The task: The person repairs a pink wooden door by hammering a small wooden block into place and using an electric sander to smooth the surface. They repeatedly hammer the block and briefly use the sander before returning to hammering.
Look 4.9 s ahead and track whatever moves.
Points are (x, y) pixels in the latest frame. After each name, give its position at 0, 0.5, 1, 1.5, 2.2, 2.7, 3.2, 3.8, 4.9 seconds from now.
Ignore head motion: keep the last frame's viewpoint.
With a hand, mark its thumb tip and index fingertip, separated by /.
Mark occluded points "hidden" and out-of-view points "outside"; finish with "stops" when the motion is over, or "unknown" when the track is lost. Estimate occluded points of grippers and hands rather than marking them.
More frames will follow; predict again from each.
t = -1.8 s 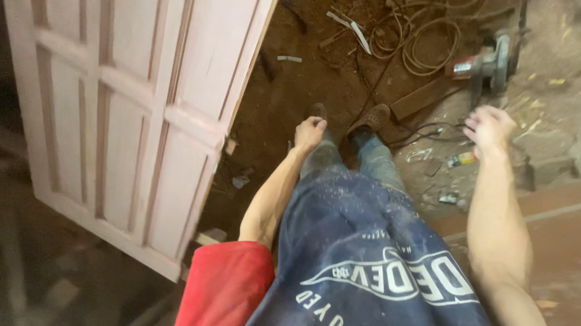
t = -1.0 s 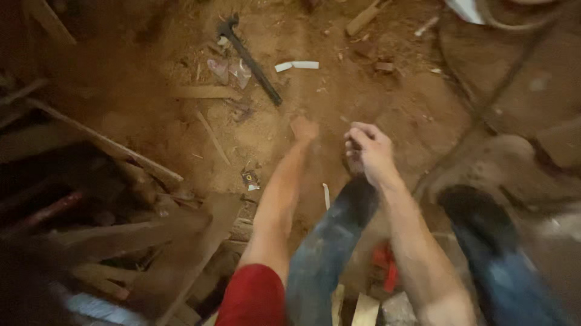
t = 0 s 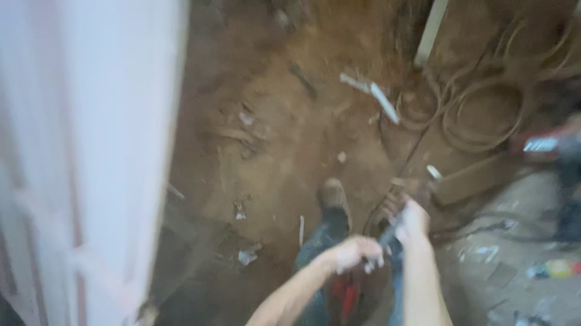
claw hammer with black handle: (394, 232) hidden outside outside outside outside outside outside outside
left hand: (379, 252)/(386, 256) outside outside outside outside outside outside outside outside
right hand: (404, 197)/(397, 192) outside outside outside outside outside outside outside outside

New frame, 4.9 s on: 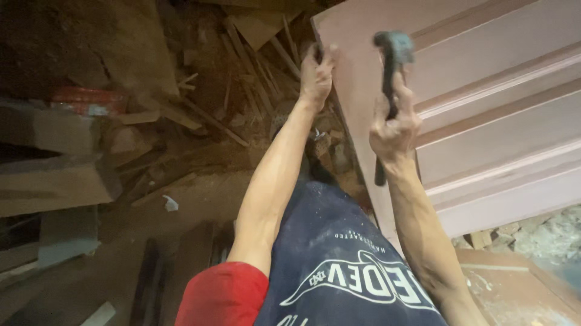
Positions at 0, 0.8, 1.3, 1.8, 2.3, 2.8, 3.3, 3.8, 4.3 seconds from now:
claw hammer with black handle: (387, 101) (378, 99) (387, 94) (388, 101) (379, 97) (372, 89) (365, 84) (385, 98) (393, 105)
left hand: (331, 44)/(331, 36) (337, 42)/(335, 35) (345, 43)/(341, 40) (348, 43)/(346, 40) (349, 44)/(341, 34) (312, 19)/(330, 30) (299, 21)/(308, 17) (310, 23)/(313, 21) (349, 23)/(315, 12)
right hand: (381, 93)/(393, 73) (374, 97)/(385, 82) (385, 93)/(397, 72) (383, 97)/(392, 76) (377, 91)/(391, 70) (366, 84)/(381, 64) (358, 72)/(373, 48) (379, 95)/(395, 75) (387, 105)/(405, 85)

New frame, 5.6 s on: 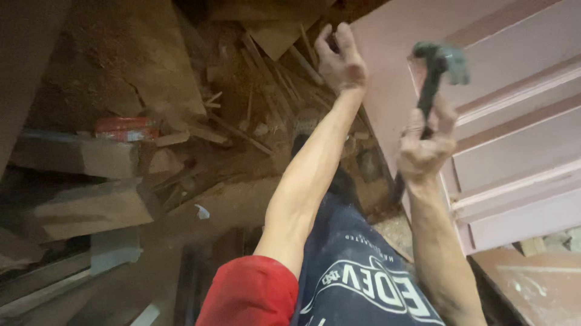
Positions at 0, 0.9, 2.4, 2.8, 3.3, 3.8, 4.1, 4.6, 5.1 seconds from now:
claw hammer with black handle: (420, 113) (419, 96) (403, 113) (401, 109) (384, 81) (393, 76) (391, 86) (390, 100) (414, 98)
left hand: (343, 27)/(329, 25) (349, 23)/(335, 26) (336, 32)/(340, 23) (335, 31)/(337, 23) (327, 34)/(330, 24) stops
right hand: (419, 111)/(435, 94) (411, 94)/(429, 72) (407, 114)/(420, 98) (396, 106)/(410, 86) (385, 84)/(392, 64) (393, 83)/(403, 63) (389, 92)/(397, 75) (386, 98)/(394, 78) (409, 106)/(427, 87)

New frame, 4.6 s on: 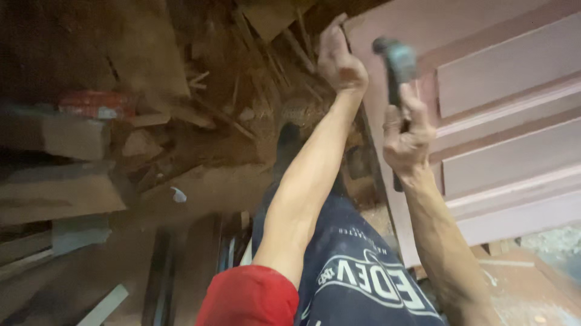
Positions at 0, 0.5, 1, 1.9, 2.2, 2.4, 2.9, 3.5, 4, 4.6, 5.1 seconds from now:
claw hammer with black handle: (396, 109) (421, 110) (407, 111) (408, 144) (402, 146) (406, 143) (405, 147) (404, 165) (343, 168) stops
left hand: (330, 29)/(341, 15) (330, 27)/(342, 16) (337, 25)/(344, 13) (394, 63)/(334, 25) (389, 16)/(364, 8) (386, 13)/(372, 21) (377, 21)/(360, 21) (356, 84)/(313, 51) (355, 189)/(339, 177) (460, 293)/(461, 281) (433, 269)/(430, 259)
right hand: (391, 106)/(402, 85) (415, 117)/(436, 98) (402, 113)/(413, 93) (417, 140)/(427, 123) (412, 142)/(424, 125) (412, 144)/(427, 125) (412, 143)/(425, 128) (418, 184)/(425, 175) (440, 253)/(440, 248) (409, 291)/(407, 287) (422, 268)/(421, 266)

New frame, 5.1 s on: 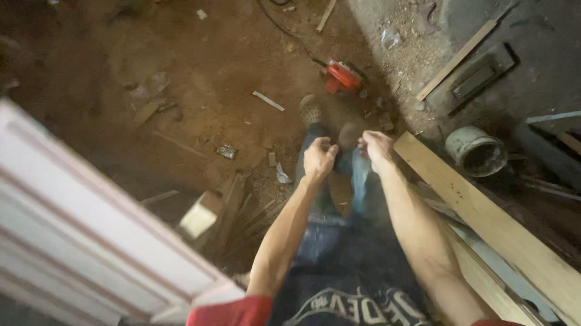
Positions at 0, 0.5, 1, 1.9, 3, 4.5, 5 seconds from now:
red electric planer (sander): (344, 78) (344, 78) (383, 133) outside outside outside outside
left hand: (335, 147)/(327, 139) (348, 119)/(341, 118) (345, 167)/(339, 166) outside outside outside outside
right hand: (365, 134)/(364, 133) (367, 80)/(358, 92) (357, 94)/(352, 101) (329, 316)/(335, 292) outside outside outside

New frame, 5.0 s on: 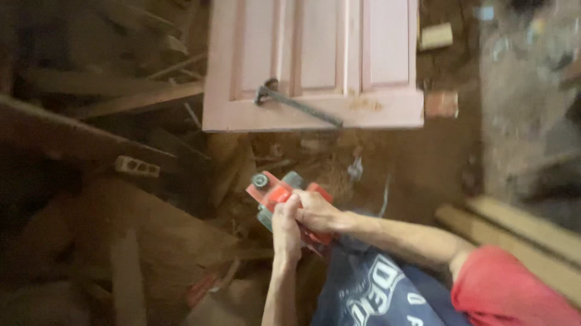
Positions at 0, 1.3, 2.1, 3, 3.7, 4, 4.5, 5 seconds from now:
red electric planer (sander): (290, 206) (305, 177) (300, 144) (294, 114) (344, 183) (312, 163) (306, 139) (347, 144)
left hand: (291, 202)/(302, 202) (278, 174)/(276, 173) (245, 157)/(246, 156) (250, 167)/(252, 166) (259, 169)/(262, 169) (259, 173)/(260, 171) (252, 177)/(254, 176) (258, 179)/(261, 178)
right hand: (285, 209)/(284, 204) (304, 194)/(303, 192) (297, 158)/(295, 160) (290, 113)/(284, 115) (354, 208)/(347, 200) (316, 188)/(312, 186) (309, 157)/(303, 159) (344, 171)/(348, 162)

